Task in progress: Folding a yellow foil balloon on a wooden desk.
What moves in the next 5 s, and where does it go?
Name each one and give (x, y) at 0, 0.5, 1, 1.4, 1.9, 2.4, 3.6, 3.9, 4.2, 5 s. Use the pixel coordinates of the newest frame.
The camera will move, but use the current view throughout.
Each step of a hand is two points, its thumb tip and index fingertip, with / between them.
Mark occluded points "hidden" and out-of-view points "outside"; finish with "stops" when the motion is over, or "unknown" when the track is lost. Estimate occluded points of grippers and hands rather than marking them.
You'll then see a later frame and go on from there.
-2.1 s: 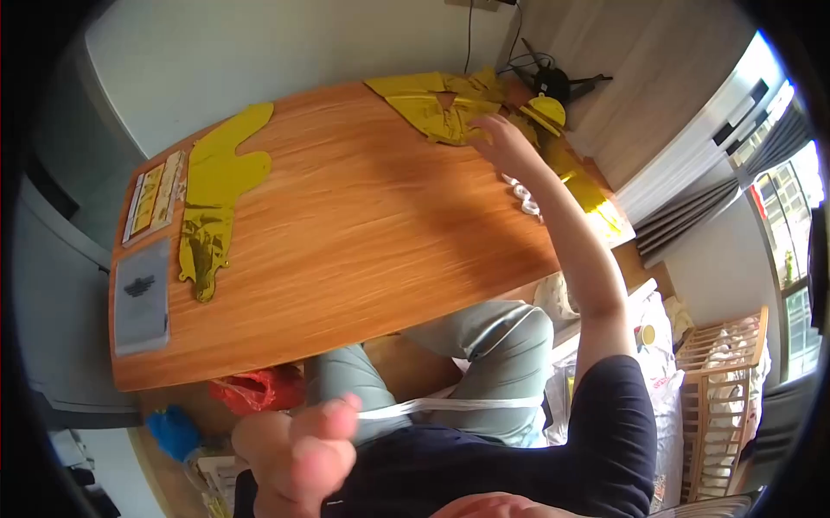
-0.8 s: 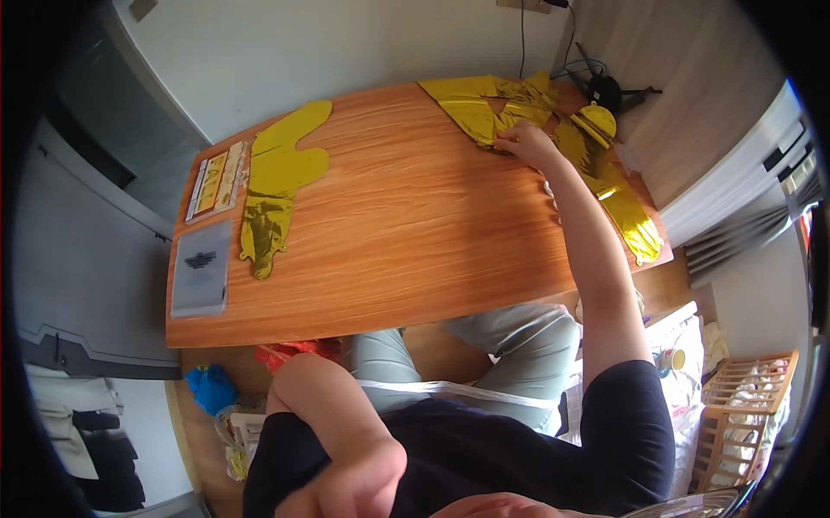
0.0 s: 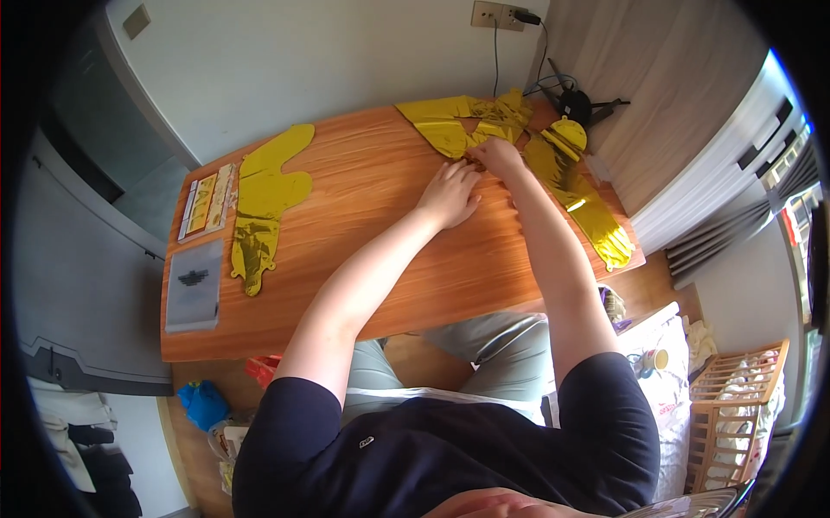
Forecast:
gold foil letter A balloon: (454, 124) (448, 124) (453, 118) (470, 98) (490, 40) (542, 39) (348, 264) (344, 241) (318, 233) (298, 261)
left hand: (477, 194)/(479, 170) (476, 198)/(476, 175) (463, 183)/(451, 160) (467, 184)/(455, 163) (465, 184)/(451, 163) (473, 179)/(448, 140) (324, 255)/(305, 231) (286, 262)/(265, 244) (265, 286)/(230, 271) (267, 284)/(233, 269)
right hand: (467, 149)/(475, 157) (466, 129)/(471, 132) (463, 133)/(467, 125) (482, 79)/(485, 74) (511, 21)/(515, 17) (622, 104)/(619, 84) (412, 296)/(417, 259) (417, 267)/(418, 226) (344, 246)/(340, 219) (261, 286)/(257, 271)

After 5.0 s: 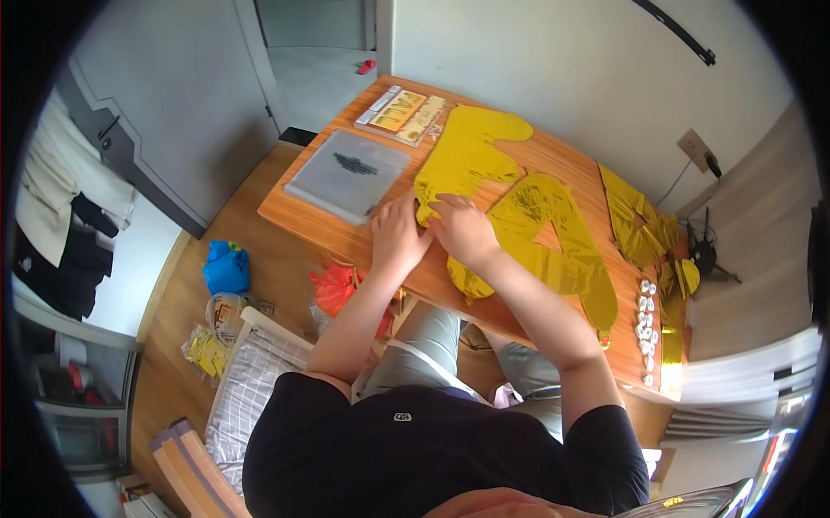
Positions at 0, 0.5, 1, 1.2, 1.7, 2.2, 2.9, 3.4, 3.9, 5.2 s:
gold foil letter F balloon: (464, 155) (467, 153) (493, 149) (552, 144) (636, 148) (568, 263) (554, 260) (520, 251) (548, 248) (548, 248)
left hand: (430, 225)/(410, 189) (432, 227)/(415, 197) (425, 230)/(407, 204) (432, 227)/(415, 201) (426, 227)/(408, 201) (453, 254)/(447, 211) (448, 270)/(468, 250) (454, 275)/(470, 248) (456, 276)/(469, 241) unknown
right hand: (432, 224)/(434, 208) (431, 217)/(432, 208) (572, 170)/(556, 170) (636, 183)/(634, 183) (692, 181)/(694, 175) (536, 348)/(534, 338) (523, 335)/(531, 314) (520, 334)/(523, 313) (512, 322)/(525, 303) (529, 308)/(546, 286)

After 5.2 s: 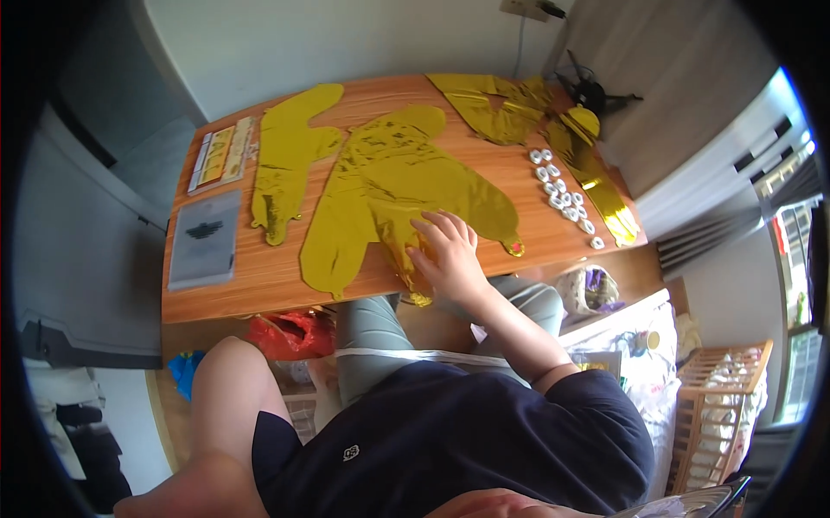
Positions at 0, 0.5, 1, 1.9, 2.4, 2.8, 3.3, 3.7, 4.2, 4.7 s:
gold foil letter L balloon: (586, 168) (586, 168) (586, 168) (584, 177) (591, 186) (594, 185) (592, 186) (589, 170) stops
right hand: (416, 252)/(419, 222) (602, 234)/(605, 227) (627, 233)/(629, 226) (612, 223)/(615, 219) (613, 228)/(616, 221) (611, 232)/(616, 223) (614, 229)/(617, 231) (615, 215)/(615, 220) (605, 234)/(608, 227) (604, 224)/(605, 222)

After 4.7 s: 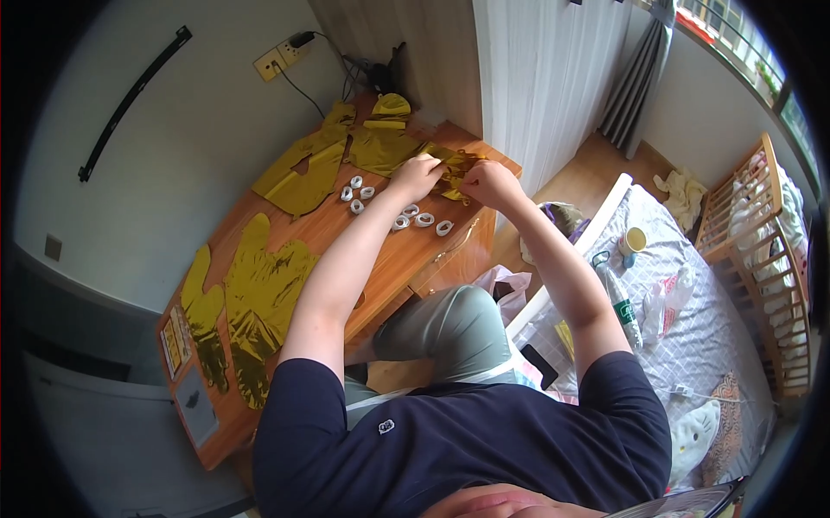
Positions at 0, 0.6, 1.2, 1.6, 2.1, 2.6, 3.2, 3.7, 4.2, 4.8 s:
gold foil letter L balloon: (412, 155) (414, 156) (410, 155) (416, 154) (417, 154) (408, 153) (398, 52) (512, 173) (507, 310) (342, 302)
left hand: (444, 166)/(441, 166) (443, 169)/(442, 166) (445, 171)/(443, 164) (457, 181)/(447, 161) (450, 174)/(446, 167) (440, 180)/(443, 167) (454, 184)/(441, 172) (438, 157)/(508, 176) (468, 361)/(474, 352) (286, 322)/(264, 293)
right hand: (466, 187)/(467, 183) (465, 178)/(459, 171) (465, 176)/(460, 171) (463, 165)/(463, 159) (486, 167)/(487, 158) (462, 142)/(458, 137) (492, 18)/(490, 8) (517, 332)/(517, 330) (527, 332)/(506, 317) (382, 310)/(369, 294)

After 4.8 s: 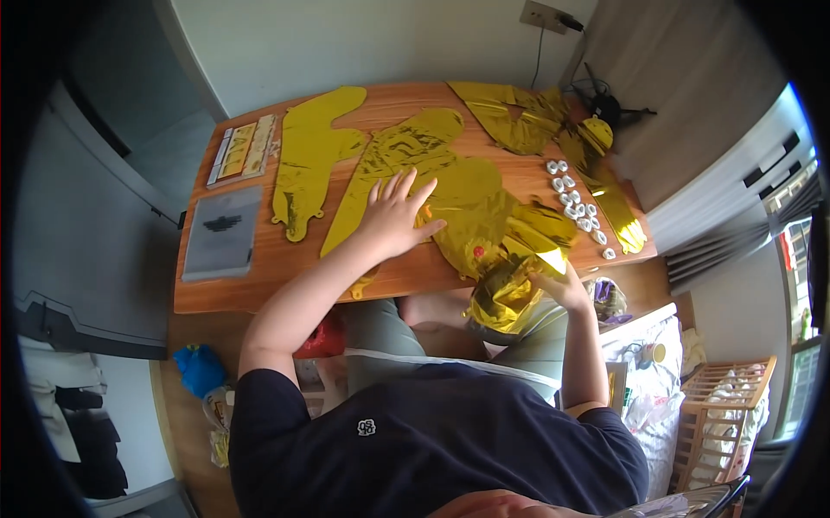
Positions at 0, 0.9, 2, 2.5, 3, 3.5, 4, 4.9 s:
gold foil letter L balloon: (499, 246) (484, 242) (408, 367) (365, 356) (497, 218) (424, 200) (422, 193) (425, 192)
left hand: (441, 223)/(430, 180) (403, 224)/(401, 185) (388, 213)/(386, 171) (392, 214)/(386, 168) (401, 218)/(391, 170) (393, 224)/(387, 178) (396, 226)/(391, 181) (397, 208)/(393, 180)
right hand: (531, 277)/(527, 257) (527, 270)/(529, 267) (458, 428)/(455, 415) (425, 397)/(426, 387) (512, 147)/(512, 147) (455, 172)/(472, 152) (433, 187)/(434, 160) (425, 195)/(432, 158)

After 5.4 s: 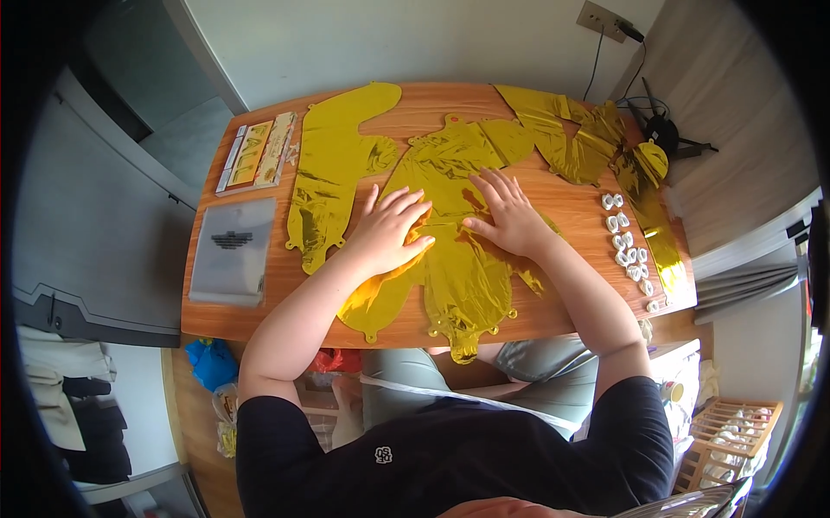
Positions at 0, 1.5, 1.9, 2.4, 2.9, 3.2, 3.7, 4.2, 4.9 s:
gold foil letter L balloon: (460, 223) (460, 223) (460, 223) (460, 223) (460, 223) (460, 223) (460, 223) (467, 215) (471, 210)
right hand: (465, 221)/(477, 175) (556, 181)/(546, 179) (521, 222)/(512, 212) (520, 225)/(511, 211) (521, 225)/(511, 209) (521, 224)/(512, 210) (522, 225)/(514, 212) (519, 145)/(529, 128) (506, 118)/(525, 102)

